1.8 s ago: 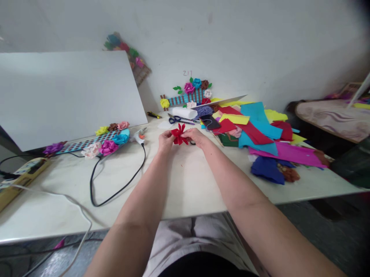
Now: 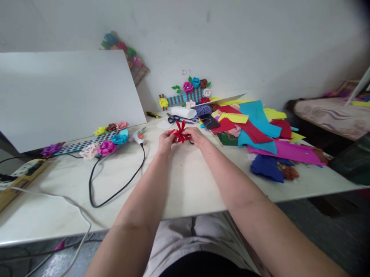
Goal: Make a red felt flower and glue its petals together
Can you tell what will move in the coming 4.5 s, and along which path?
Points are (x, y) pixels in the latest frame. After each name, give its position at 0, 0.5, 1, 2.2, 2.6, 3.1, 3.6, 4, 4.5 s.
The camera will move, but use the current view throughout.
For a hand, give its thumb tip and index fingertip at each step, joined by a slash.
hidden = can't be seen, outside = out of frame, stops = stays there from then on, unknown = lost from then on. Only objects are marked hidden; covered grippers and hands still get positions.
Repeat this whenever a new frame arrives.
left hand: (179, 131)/(176, 134) (179, 133)/(175, 134) (181, 132)/(175, 134) (180, 135)/(177, 135) (178, 139)/(178, 136) (179, 135)/(177, 135) stops

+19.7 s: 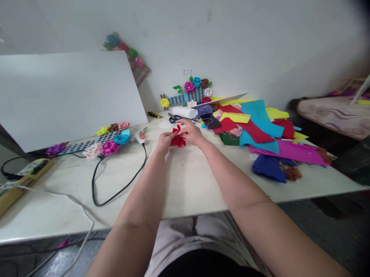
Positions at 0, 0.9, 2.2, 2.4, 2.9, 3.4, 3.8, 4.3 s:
red felt flower: (179, 138) (179, 130) (180, 131) stops
left hand: (180, 130)/(178, 136) (174, 129)/(175, 129) (177, 129)/(178, 134) stops

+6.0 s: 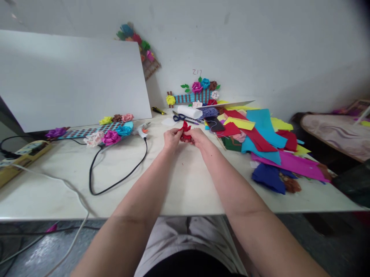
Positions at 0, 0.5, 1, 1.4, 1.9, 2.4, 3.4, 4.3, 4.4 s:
left hand: (182, 130)/(184, 134) (183, 128)/(183, 132) (184, 130)/(182, 130) (180, 135)/(181, 134) (182, 138)/(185, 137) (183, 135)/(181, 135) (183, 133)/(181, 133) (186, 135)/(183, 134) (187, 135)/(183, 134)

